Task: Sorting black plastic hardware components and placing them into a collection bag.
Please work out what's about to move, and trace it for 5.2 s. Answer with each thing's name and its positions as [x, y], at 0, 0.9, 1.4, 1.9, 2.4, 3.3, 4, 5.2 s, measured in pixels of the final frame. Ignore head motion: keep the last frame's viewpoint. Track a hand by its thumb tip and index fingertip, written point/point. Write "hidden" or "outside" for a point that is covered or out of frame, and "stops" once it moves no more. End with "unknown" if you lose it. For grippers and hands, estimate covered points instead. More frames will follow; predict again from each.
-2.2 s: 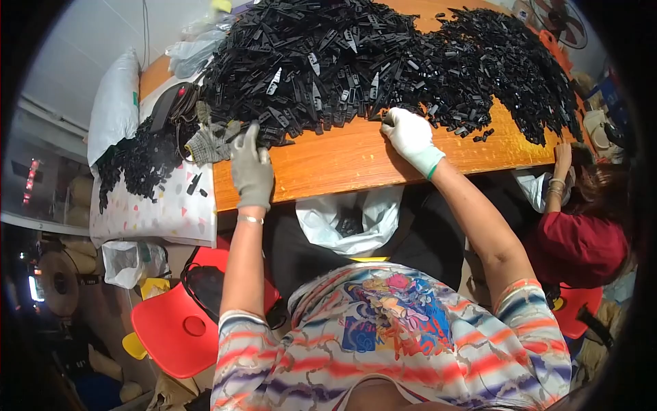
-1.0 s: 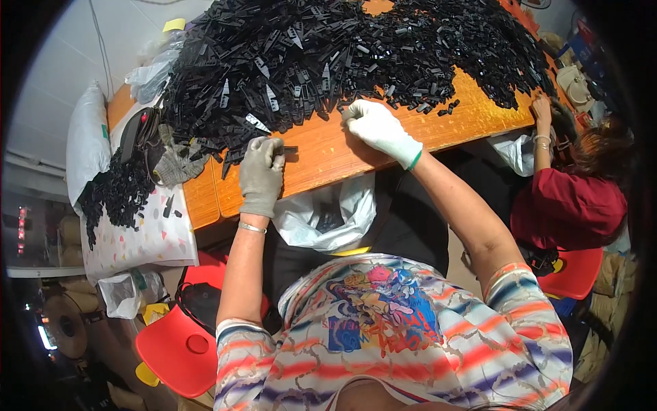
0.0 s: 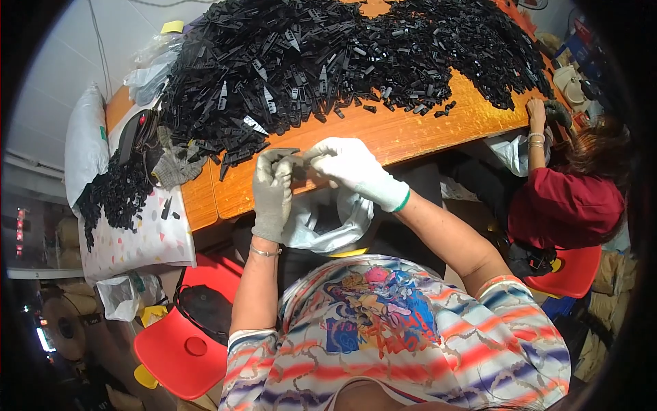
black pointed plastic piece: [288, 157] [296, 164] [296, 162] [297, 162] [307, 170] [325, 184] hidden hidden
left hand: [289, 161]/[290, 155] [301, 165]/[304, 159] [291, 167]/[301, 167] [296, 170]/[303, 168] [300, 173]/[306, 175] [321, 184]/[325, 187] [284, 176]/[284, 162] [288, 169]/[299, 170]
right hand: [318, 164]/[309, 160] [308, 152]/[303, 145] [309, 160]/[304, 149] [305, 163]/[303, 152] [309, 177]/[312, 169] [325, 172]/[324, 177] [334, 109]/[336, 106] [300, 153]/[302, 147]

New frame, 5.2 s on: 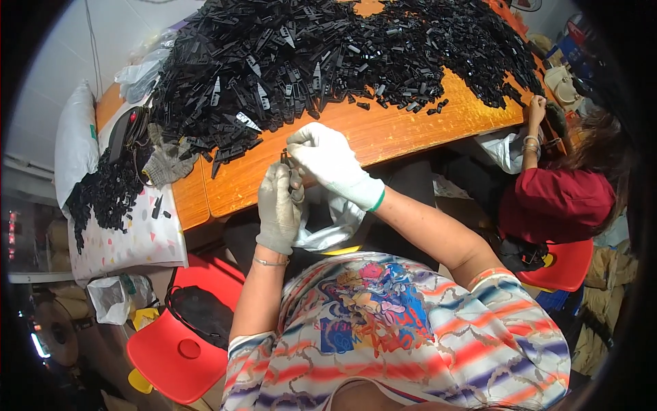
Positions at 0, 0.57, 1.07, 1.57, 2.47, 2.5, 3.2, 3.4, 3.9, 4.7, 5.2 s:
black pointed plastic piece: [284, 159] [286, 163] [293, 160] [300, 157] hidden hidden hidden hidden hidden hidden hidden
black pointed plastic piece: hidden hidden hidden hidden hidden hidden hidden [275, 169] [274, 161] [280, 152] [279, 152]
left hand: [281, 165]/[292, 166] [285, 168]/[294, 172] [293, 157]/[303, 169] [298, 167]/[304, 169] [240, 172]/[235, 158] [234, 166]/[228, 152] [246, 164]/[242, 152] [271, 175]/[270, 159] [277, 163]/[280, 158] [274, 158]/[283, 150] [276, 161]/[283, 153]
right hand: [294, 149]/[295, 144] [293, 161]/[295, 152] [302, 167]/[305, 161] [314, 149]/[308, 153] [361, 110]/[363, 108] [360, 112]/[362, 109] [325, 152]/[330, 151] [285, 161]/[291, 153] [294, 168]/[292, 161] [291, 143]/[286, 135] [290, 153]/[287, 139]

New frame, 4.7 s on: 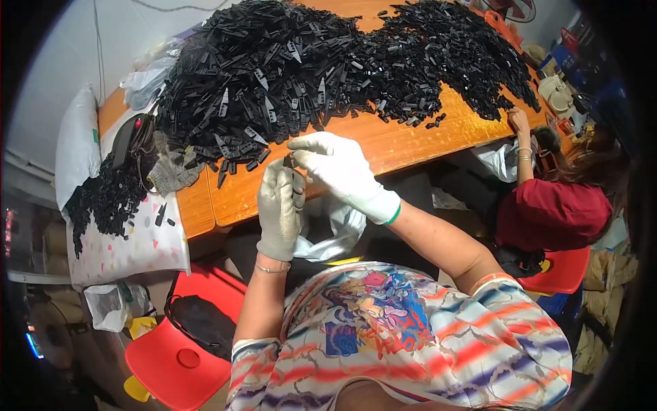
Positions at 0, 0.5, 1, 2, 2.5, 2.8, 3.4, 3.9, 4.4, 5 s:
black pointed plastic piece: [288, 162] [287, 163] [298, 173] [318, 190] [294, 203] [291, 202] hidden hidden hidden hidden
black pointed plastic piece: hidden hidden hidden hidden hidden hidden hidden [268, 166] [274, 169] [291, 167]
small black plastic clip: hidden hidden hidden hidden hidden [355, 111] [354, 121] hidden hidden [292, 155]
left hand: [282, 168]/[291, 161] [284, 171]/[290, 164] [297, 174]/[307, 185] [313, 184]/[323, 182] [285, 209]/[285, 199] [283, 204]/[282, 195] [266, 172]/[263, 161] [263, 167]/[259, 166] [272, 172]/[265, 167] [282, 171]/[293, 167]
right hand: [301, 154]/[294, 146] [298, 164]/[295, 150] [307, 178]/[311, 171] [315, 179]/[320, 180] [348, 114]/[354, 113] [357, 112]/[358, 112] [354, 125]/[357, 120] [326, 174]/[326, 179] [320, 178]/[318, 178] [301, 156]/[298, 149]

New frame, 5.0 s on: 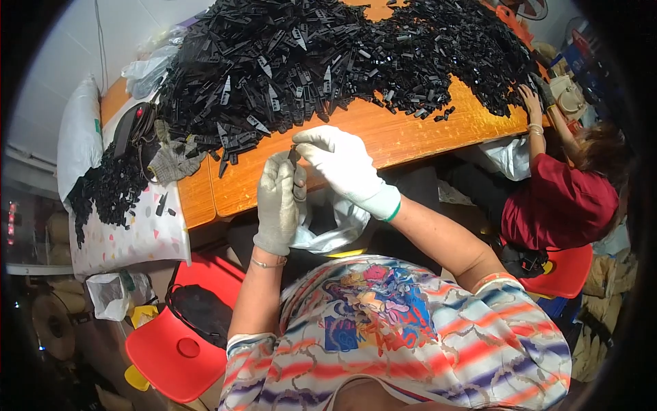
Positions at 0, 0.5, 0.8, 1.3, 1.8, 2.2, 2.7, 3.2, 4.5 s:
black pointed plastic piece: [294, 157] [298, 163] [304, 154] [314, 139] [324, 189] hidden hidden hidden hidden
black pointed plastic piece: hidden hidden hidden hidden hidden hidden hidden [220, 161] [293, 150]
left hand: [284, 161]/[295, 158] [291, 168]/[301, 167] [293, 166]/[299, 164] [307, 144]/[317, 150] [319, 188]/[327, 189] [305, 218]/[303, 206] [225, 165]/[215, 156] [229, 173]/[220, 168] [291, 154]/[291, 146]
right hand: [304, 147]/[301, 139] [303, 167]/[301, 153] [303, 167]/[308, 162] [321, 140]/[323, 134] [318, 171]/[322, 175] [370, 107]/[368, 105] [367, 105]/[367, 101] [334, 141]/[336, 144] [305, 158]/[305, 167]

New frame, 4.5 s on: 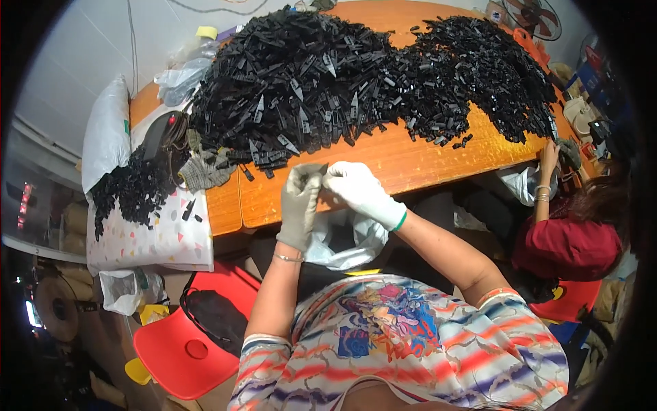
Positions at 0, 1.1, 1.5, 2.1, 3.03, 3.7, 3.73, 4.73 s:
black pointed plastic piece: [319, 171] [316, 175] [319, 176] [328, 189] [343, 208] hidden hidden hidden
left hand: [317, 174]/[317, 167] [310, 180]/[319, 173] [316, 181]/[324, 182] [326, 175]/[335, 186] [334, 207]/[342, 213] [320, 129]/[324, 121] [321, 128]/[325, 121] [336, 146]/[336, 134]
right hand: [330, 179]/[330, 188] [325, 168]/[325, 163] [324, 176]/[327, 168] [335, 183]/[340, 178] [340, 192]/[343, 192] [347, 145]/[350, 144] [349, 147]/[352, 146] [358, 153]/[352, 149]

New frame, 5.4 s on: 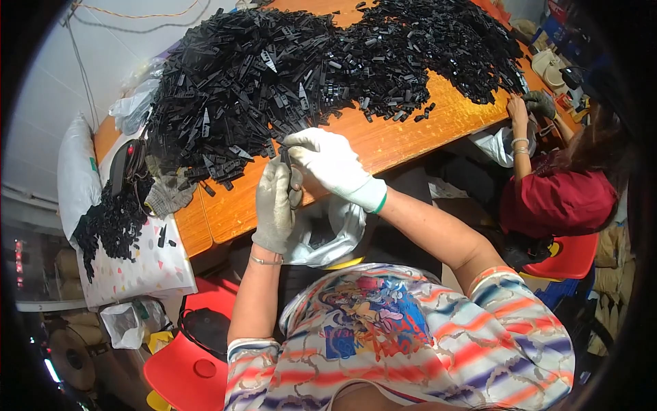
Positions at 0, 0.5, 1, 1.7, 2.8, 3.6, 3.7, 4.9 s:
black pointed plastic piece: [284, 156] [284, 156] [288, 164] [301, 166] hidden hidden hidden hidden
black pointed plastic piece: hidden hidden hidden [289, 156] [289, 156] [293, 160] [293, 159] [284, 175]
left hand: [282, 165]/[293, 158] [282, 165]/[292, 159] [288, 172]/[294, 166] [294, 168]/[305, 174] [281, 181]/[283, 166] [286, 161]/[284, 153] [287, 162]/[283, 154] [281, 177]/[289, 172]
right hand: [295, 150]/[290, 140] [295, 152]/[290, 141] [296, 162]/[296, 154] [305, 163]/[307, 159] [320, 124]/[322, 123] [322, 156]/[321, 152] [322, 155]/[322, 150] [293, 169]/[290, 162]

